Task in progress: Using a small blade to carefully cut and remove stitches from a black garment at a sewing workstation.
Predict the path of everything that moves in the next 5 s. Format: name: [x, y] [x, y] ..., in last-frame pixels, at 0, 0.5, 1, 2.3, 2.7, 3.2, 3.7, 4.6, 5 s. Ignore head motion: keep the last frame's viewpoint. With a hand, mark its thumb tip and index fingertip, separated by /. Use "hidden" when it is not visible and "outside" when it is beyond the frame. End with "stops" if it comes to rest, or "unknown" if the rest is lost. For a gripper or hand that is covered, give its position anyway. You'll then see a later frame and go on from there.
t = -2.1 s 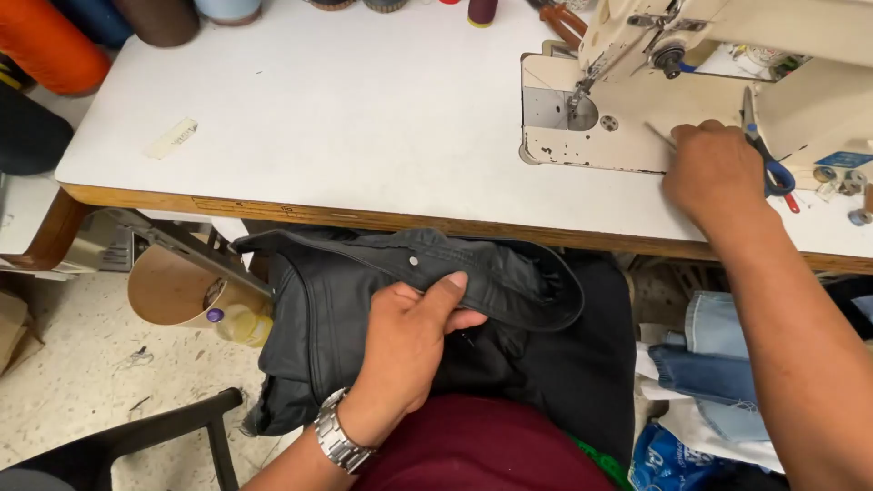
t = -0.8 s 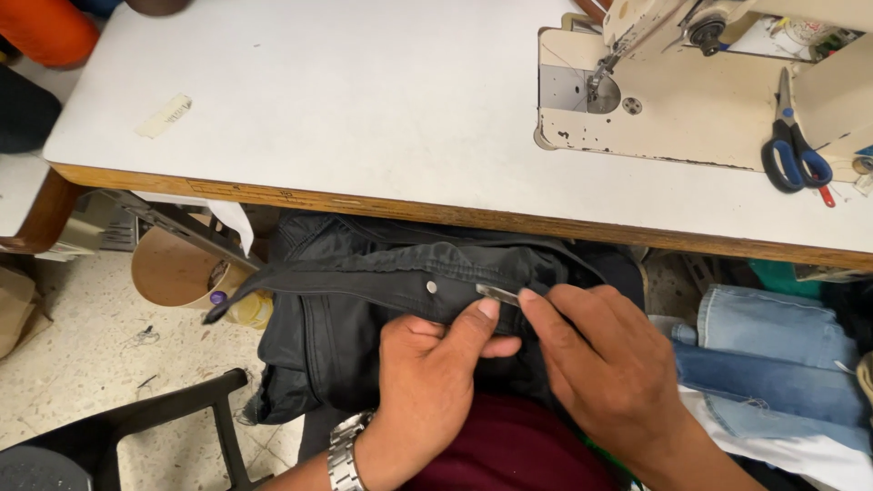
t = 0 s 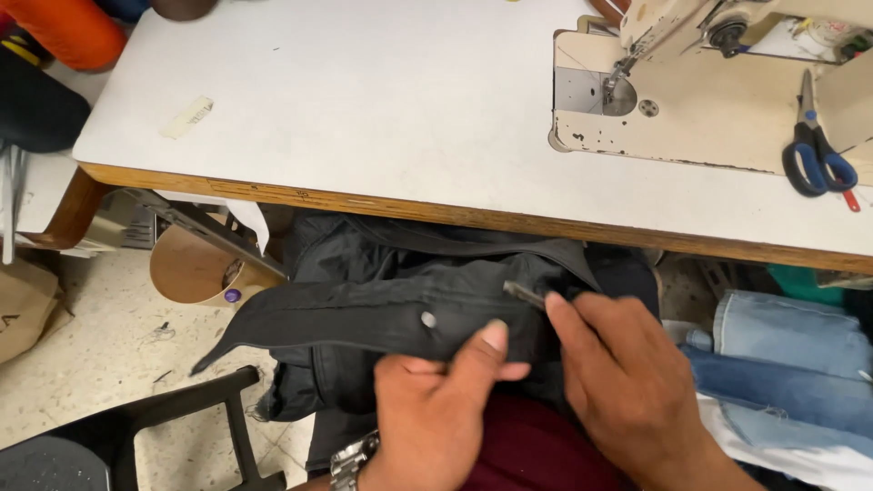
black jacket: [409, 314] [376, 284] [382, 294] [376, 317] [372, 326] [372, 330] [373, 333] [373, 341] [369, 341]
small metal blade: [528, 295] [494, 337] [490, 327] [479, 312] [468, 324] [468, 324] [495, 331] [472, 339] [466, 330]
left hand: [489, 315]/[505, 315] [419, 274]/[422, 294] [453, 299]/[453, 327] [445, 312]/[483, 325] [456, 335]/[486, 326] [459, 340]/[485, 324] [456, 342]/[493, 329] [466, 356]/[486, 327] [459, 356]/[483, 337]
right hand: [559, 322]/[543, 297] [519, 353]/[513, 337] [511, 326]/[505, 315] [533, 321]/[501, 309] [517, 336]/[494, 318] [512, 345]/[494, 318] [547, 334]/[523, 320] [529, 353]/[500, 326] [522, 338]/[495, 319]

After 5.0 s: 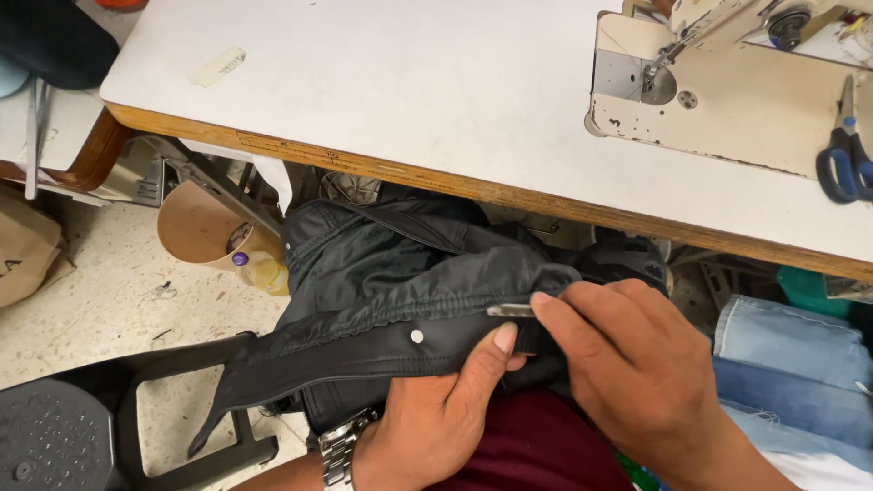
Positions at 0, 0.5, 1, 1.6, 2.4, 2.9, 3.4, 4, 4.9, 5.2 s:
black jacket: [416, 311] [410, 281] [441, 261] [449, 288] [457, 312] [461, 312] [457, 317] [453, 313] [429, 283] [398, 297]
small metal blade: [513, 310] [556, 335] [657, 155] hidden hidden [649, 305] [613, 288] hidden hidden hidden
left hand: [507, 333]/[527, 319] [517, 322]/[488, 321] [557, 341]/[495, 235] [422, 233]/[446, 198] [487, 285]/[427, 318] [437, 269]/[441, 287] [518, 197]/[504, 246] [545, 230]/[529, 260] [499, 294]/[513, 287] [475, 353]/[477, 343]
right hand: [571, 321]/[543, 301] [552, 298]/[517, 270] [594, 173]/[579, 150] [557, 252]/[549, 218] [651, 251]/[649, 288] [577, 297]/[595, 323] [562, 297]/[553, 246] [549, 267]/[566, 231] [526, 280]/[526, 251] [406, 305]/[384, 315]

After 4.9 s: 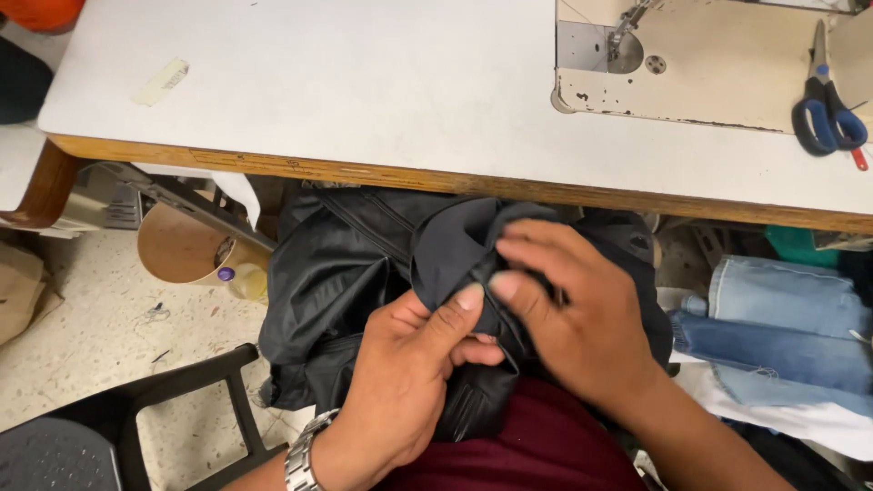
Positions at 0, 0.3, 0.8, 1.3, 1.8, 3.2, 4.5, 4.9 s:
black jacket: [402, 293] [375, 310] [353, 292] [347, 302] [341, 297] [341, 300] [352, 293] [359, 288]
small metal blade: hidden hidden [550, 233] [489, 242] [459, 240] [463, 248] [468, 272] [497, 296]
left hand: [475, 298]/[490, 287] [455, 362]/[458, 350] [445, 241]/[443, 256] [444, 240]/[441, 270] [442, 244]/[450, 265] [434, 255]/[430, 304] [447, 265]/[442, 283] [427, 272]/[423, 275]
right hand: [502, 280]/[500, 248] [386, 315]/[367, 325] [530, 220]/[511, 225] [532, 263]/[513, 236] [519, 254]/[483, 239] [533, 262]/[491, 247] [519, 289]/[495, 274] [445, 324]/[456, 326]

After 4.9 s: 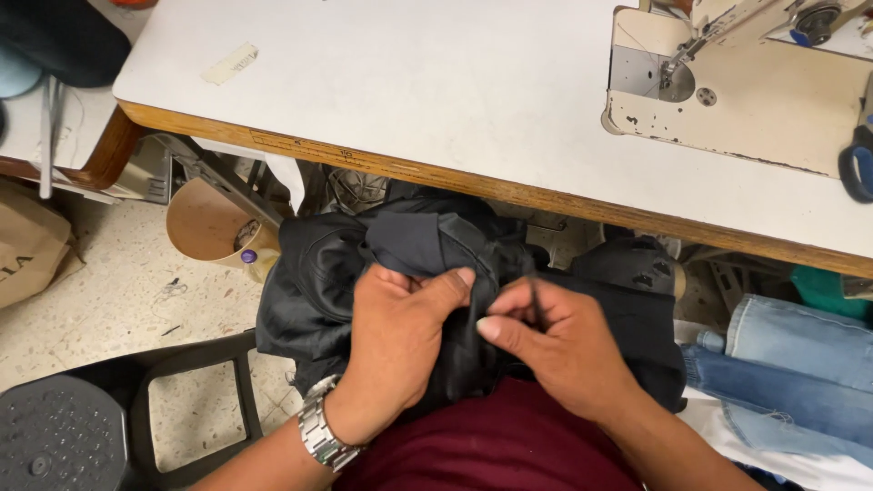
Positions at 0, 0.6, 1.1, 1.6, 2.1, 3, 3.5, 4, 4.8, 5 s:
black jacket: [402, 280] [413, 297] [412, 307] [415, 303] [407, 270] [394, 230] [390, 232] [390, 243] [388, 239] [389, 234]
small metal blade: [535, 303] [466, 392] [491, 266] [483, 227] [585, 161] [522, 163] [503, 165] [498, 171] [502, 172] [508, 169]
left hand: [471, 271]/[469, 273] [503, 259]/[433, 286] [445, 258]/[439, 253] [422, 244]/[411, 256] [481, 178]/[465, 200] [486, 170]/[477, 162] [480, 141]/[476, 162] [474, 166]/[475, 179] [496, 164]/[494, 164] [500, 164]/[494, 169]
right hand: [480, 324]/[490, 328] [439, 387]/[431, 375] [485, 262]/[466, 234] [477, 258]/[450, 220] [551, 164]/[554, 166] [557, 183]/[537, 154] [528, 195]/[521, 157] [558, 199]/[524, 167] [563, 206]/[527, 168] [567, 200]/[531, 165]

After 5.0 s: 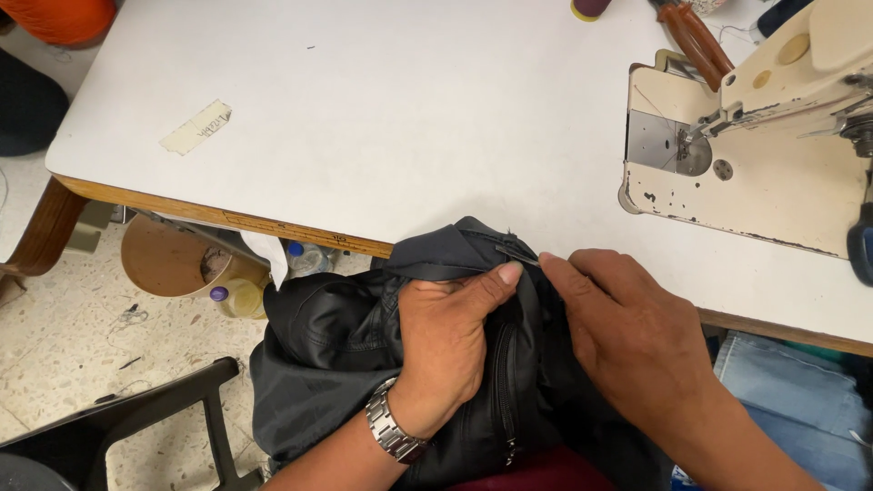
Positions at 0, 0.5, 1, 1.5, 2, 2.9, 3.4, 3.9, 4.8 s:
black jacket: [393, 348] [394, 353] [403, 357] [397, 359] [398, 365] [407, 385] [451, 421] outside [507, 308]
small metal blade: [521, 256] [526, 265] [539, 264] [533, 279] [533, 282] [551, 335] [592, 357] outside [662, 286]
left hand: [518, 267]/[512, 273] [518, 275]/[512, 270] [523, 286]/[520, 283] [513, 286]/[505, 268] [519, 300]/[512, 285] [516, 336]/[517, 335] [516, 328]/[492, 374] [353, 478]/outside [554, 244]/[532, 284]
right hand: [585, 294]/[549, 258] [576, 299]/[556, 265] [574, 299]/[558, 265] [585, 304]/[562, 279] [570, 315]/[561, 282] [541, 315]/[534, 311] [550, 339]/[538, 333] outside/[426, 490] [691, 321]/[673, 284]

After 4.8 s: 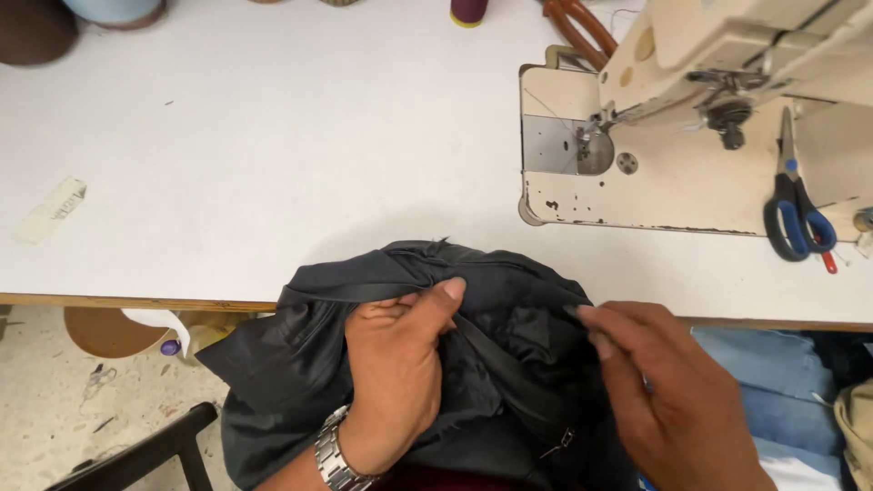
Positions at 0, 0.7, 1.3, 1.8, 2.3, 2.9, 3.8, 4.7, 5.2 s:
black jacket: [409, 361] [364, 373] [369, 371] [373, 373] [378, 372] [387, 371] [371, 404] [354, 410] [342, 413]
small metal blade: [573, 312] [483, 275] [475, 279] [496, 282] [481, 285] [514, 292] [501, 240] [483, 308] [455, 312]
left hand: [456, 282]/[433, 331] [464, 281]/[444, 327] [470, 294]/[439, 336] [471, 299]/[453, 342] [474, 306]/[441, 336] [458, 309]/[417, 343] [446, 330]/[371, 411] [427, 311]/[471, 318] [423, 316]/[453, 305]
right hand: [604, 347]/[584, 309] [545, 284]/[510, 274] [545, 292]/[504, 276] [558, 301]/[525, 282] [548, 311]/[512, 284] [579, 317]/[544, 291] [465, 257]/[474, 271] [473, 300]/[462, 299] [474, 302]/[447, 289]

